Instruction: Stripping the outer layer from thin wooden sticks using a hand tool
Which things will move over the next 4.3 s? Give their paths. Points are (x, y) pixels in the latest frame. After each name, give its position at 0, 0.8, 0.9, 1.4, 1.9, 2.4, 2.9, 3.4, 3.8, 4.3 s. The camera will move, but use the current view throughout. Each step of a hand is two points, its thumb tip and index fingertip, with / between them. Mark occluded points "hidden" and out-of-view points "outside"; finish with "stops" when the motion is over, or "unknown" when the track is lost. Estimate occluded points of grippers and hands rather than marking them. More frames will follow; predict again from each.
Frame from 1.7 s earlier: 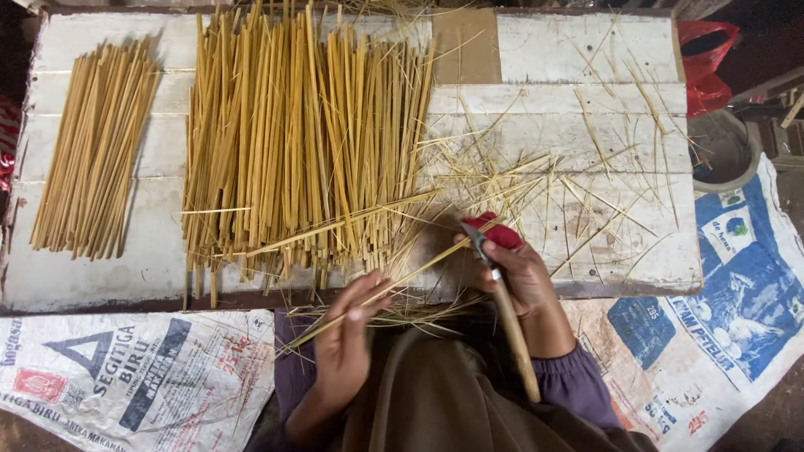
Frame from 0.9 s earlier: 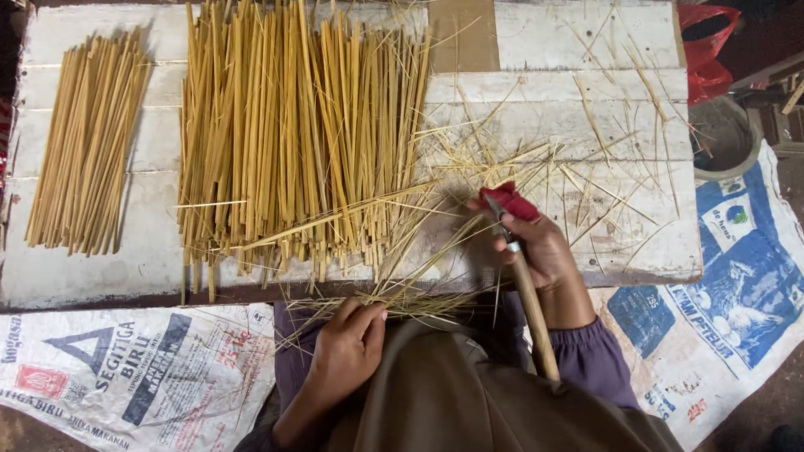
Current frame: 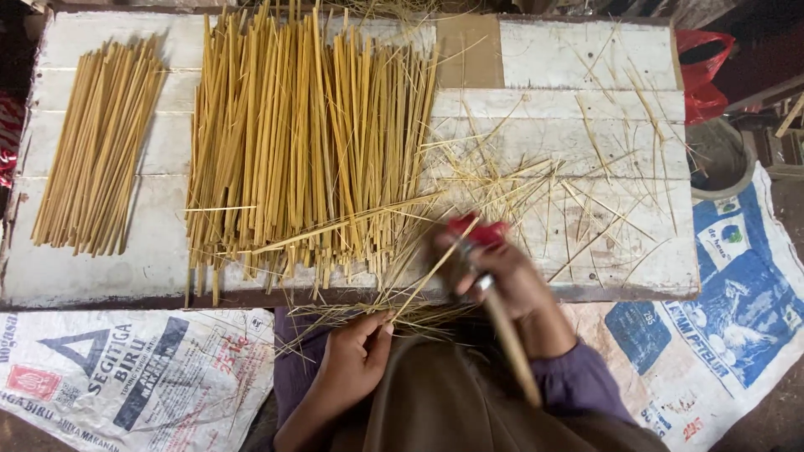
wooden-handled knife: (500, 320) (522, 309) (465, 350) (452, 349) (462, 343) (466, 339) (469, 333) (461, 332) stops
left hand: (390, 329)/(396, 314) (390, 333)/(400, 324) (392, 330)/(402, 319) (391, 316)/(396, 311) (390, 312)/(390, 311) (390, 312)/(387, 316) (382, 310)/(381, 318) (384, 302)/(375, 319) (390, 315)/(391, 305) (388, 309)/(388, 306)
right hand: (471, 253)/(453, 228) (490, 232)/(465, 206) (429, 303)/(407, 272) (410, 310)/(393, 290) (422, 301)/(403, 277) (423, 298)/(406, 260) (434, 288)/(417, 258) (421, 291)/(405, 272) (424, 292)/(410, 274) (418, 294)/(407, 281)

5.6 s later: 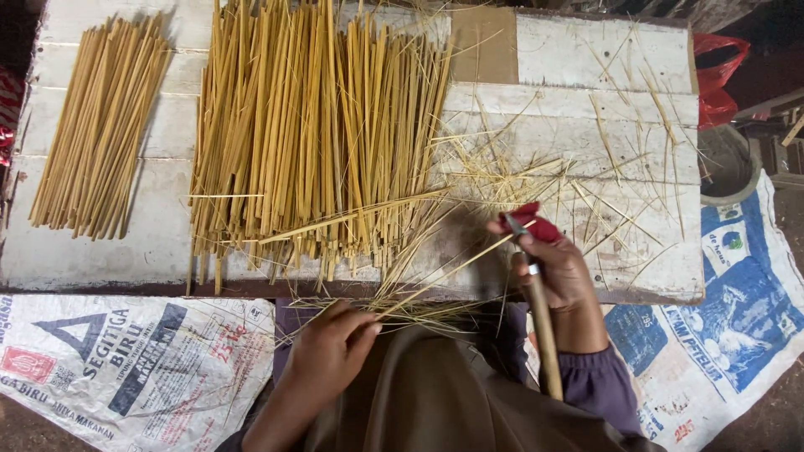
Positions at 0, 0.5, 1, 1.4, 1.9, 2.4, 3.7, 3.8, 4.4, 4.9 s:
wooden-handled knife: (539, 308) (489, 317) (520, 258) (386, 255) (497, 289) (548, 318) (600, 345) (594, 341) (547, 323) (557, 339)
thin wooden stick: (450, 272) (442, 259) (319, 239) (143, 191) (148, 157) stops
thin wooden stick: (354, 215) (354, 215) (354, 215) (354, 215) (354, 215) (354, 215) (354, 215) (354, 215) (439, 157) (524, 177)
thin wooden stick: hidden hidden hidden hidden hidden hidden hidden hidden (426, 163) (397, 145)
bunch of wood shavings: (505, 182) (505, 182) (505, 182) (505, 182) (505, 182) (505, 182) (502, 74) (524, 101) stops
left hand: (376, 328)/(374, 320) (375, 316)/(377, 316) (277, 311)/(281, 307) (135, 219)/(132, 218) (250, 225)/(248, 219) (343, 269)/(338, 255) (505, 93)/(503, 70) (520, 93)/(491, 19) (416, 177)/(418, 174) (429, 230)/(434, 227)
right hand: (520, 244)/(504, 225) (455, 262)/(441, 238) (498, 187)/(485, 164) (327, 191)/(301, 174) (477, 222)/(463, 197) (539, 249)/(527, 227) (607, 277)/(603, 256) (599, 271)/(586, 267) (537, 260)/(530, 239) (561, 269)/(528, 225)

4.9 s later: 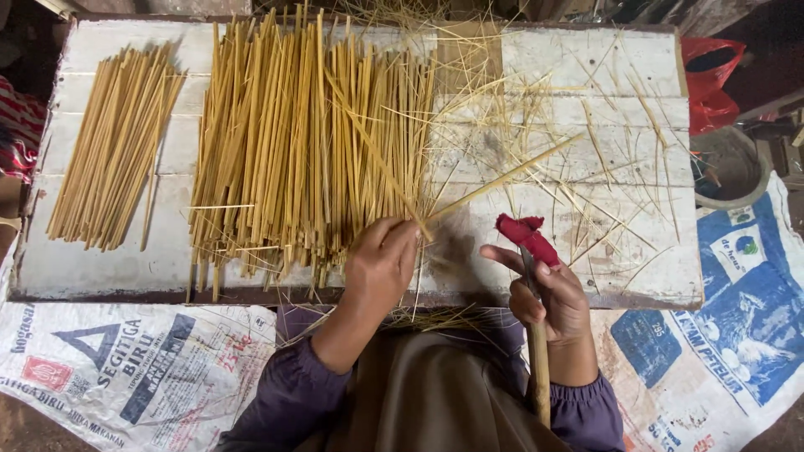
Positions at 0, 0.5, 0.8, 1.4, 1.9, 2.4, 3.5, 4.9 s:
wooden-handled knife: (536, 336) (526, 305) (501, 278) (574, 293) (503, 325) (549, 296) (548, 291) (519, 314)
thin wooden stick: (500, 180) (483, 189) (460, 199) (541, 201) (469, 256) (452, 264) (456, 263) (444, 268)
thin wooden stick: (378, 153) (367, 130) (367, 130) hidden hidden hidden hidden hidden
left hand: (410, 234)/(415, 230) (437, 221)/(454, 190) (405, 225)/(416, 226) (380, 224)/(381, 203) (408, 310)/(408, 291) (387, 318)/(391, 310) (394, 325)/(402, 324) (386, 330)/(395, 322)
right hand: (537, 267)/(507, 226) (513, 226)/(503, 225) (467, 202)/(466, 201) (573, 217)/(574, 199) (479, 261)/(459, 243) (525, 217)/(513, 186) (526, 211)/(509, 181) (489, 242)/(464, 209)

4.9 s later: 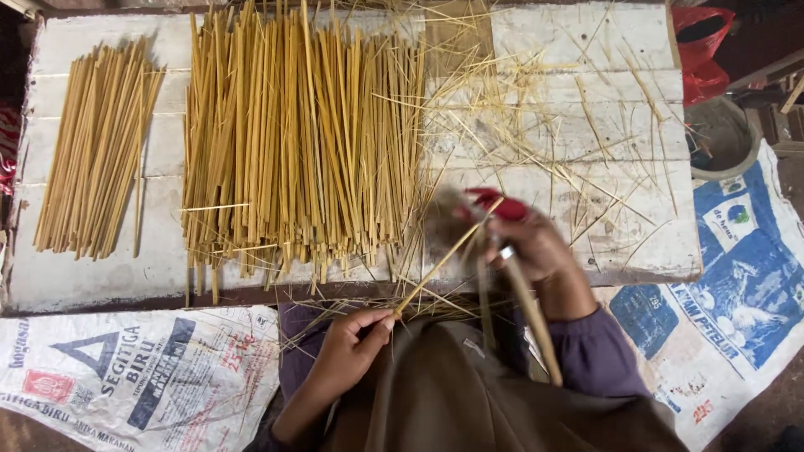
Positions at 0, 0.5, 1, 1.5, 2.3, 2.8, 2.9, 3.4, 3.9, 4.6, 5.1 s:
wooden-handled knife: (525, 299) (510, 316) (468, 330) (459, 338) (558, 275) (544, 279) (554, 280) (519, 292) (457, 327) (514, 295) (493, 303)
thin wooden stick: (447, 257) (424, 234) (446, 245) (453, 248) (448, 266) (450, 257) (437, 256) (434, 253) (433, 255) (420, 271) (409, 277)
left hand: (391, 322)/(399, 314) (386, 309)/(389, 295) (397, 309)/(406, 305) (399, 307)/(402, 301) (389, 324)/(394, 318) (387, 320)/(390, 313) (383, 314)/(387, 312) (384, 312)/(389, 305) (389, 304)/(392, 301) (375, 320)/(374, 309) (372, 315)/(371, 306)
right hand: (491, 229)/(464, 196) (485, 262)/(473, 214) (425, 283)/(403, 269) (417, 299)/(407, 286) (536, 192)/(522, 176) (518, 201)/(504, 181) (532, 195)/(514, 169) (490, 215)/(467, 191) (418, 289)/(396, 258) (485, 222)/(465, 207) (455, 243)/(438, 222)

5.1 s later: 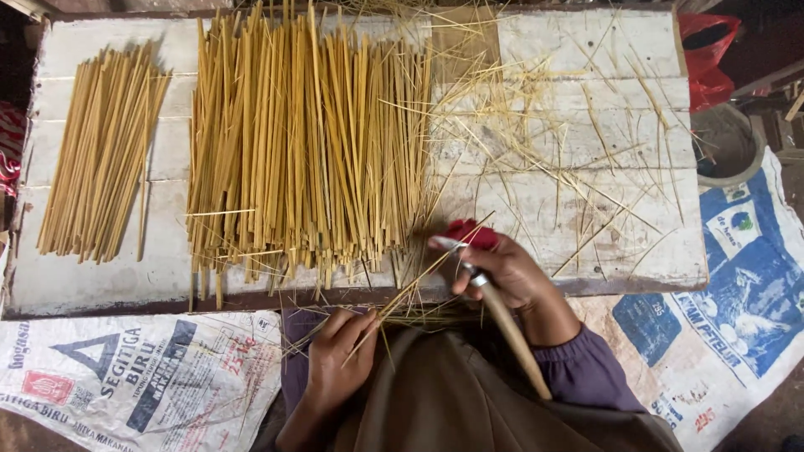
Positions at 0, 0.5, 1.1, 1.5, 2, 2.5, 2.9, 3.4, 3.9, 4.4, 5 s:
wooden-handled knife: (500, 315) (481, 323) (472, 342) (498, 324) (547, 311) (538, 330) (552, 323) (530, 336) (485, 326) (467, 344) (502, 321)
thin wooden stick: (415, 286) (408, 295) (421, 291) (424, 293) (424, 282) (353, 240) (431, 248) (472, 267) (447, 262) (445, 270) (439, 275)
left hand: (377, 325)/(376, 315) (392, 317)/(394, 307) (404, 314)/(410, 311) (409, 314)/(401, 332) (415, 310)/(421, 282) (370, 250)/(378, 253) (344, 252)/(354, 247) (420, 305)/(422, 299) (398, 311)/(396, 303) (400, 318)/(405, 307) (394, 328)/(401, 320)
right hand: (463, 253)/(445, 232) (445, 265)/(429, 247) (432, 295)/(413, 279) (468, 257)/(452, 242) (531, 237)/(520, 206) (529, 261)/(512, 240) (544, 247)/(542, 244) (499, 258)/(492, 244) (451, 267)/(431, 243) (434, 302)/(414, 277) (464, 265)/(447, 241)

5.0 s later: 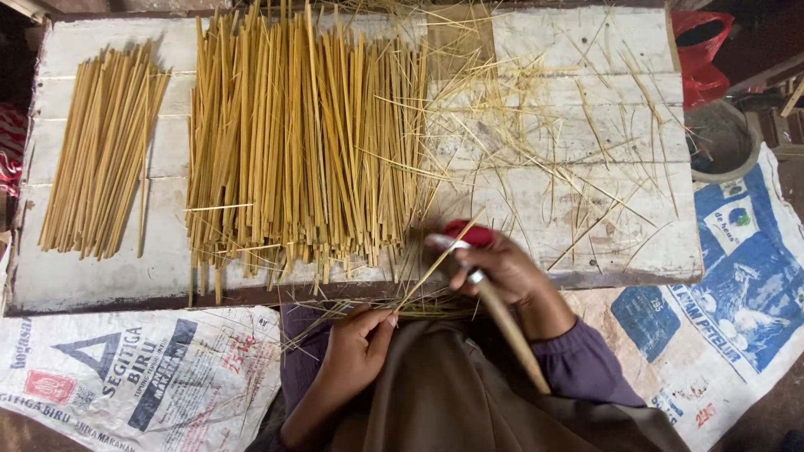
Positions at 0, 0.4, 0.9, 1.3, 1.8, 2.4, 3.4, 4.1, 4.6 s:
wooden-handled knife: (498, 310) (475, 328) (503, 302) (487, 316) (489, 318) (449, 341) (496, 309) (517, 322) (497, 322)
thin wooden stick: (435, 266) (432, 268) (435, 268) (427, 273) (420, 281) (412, 281) (420, 276) (363, 276) (464, 243)
left hand: (391, 320)/(398, 312) (389, 324)/(389, 338) (391, 326)/(399, 322) (386, 329)/(396, 322) (375, 333)/(386, 341) (388, 312)/(396, 308) (389, 308)/(392, 303) (386, 269)/(388, 260) (390, 314)/(393, 309)
right hand: (459, 256)/(442, 233) (436, 280)/(419, 256) (468, 239)/(452, 220) (445, 257)/(425, 231) (450, 266)/(435, 249) (407, 303)/(399, 294) (463, 250)/(445, 229) (544, 218)/(469, 230) (465, 261)/(443, 237)

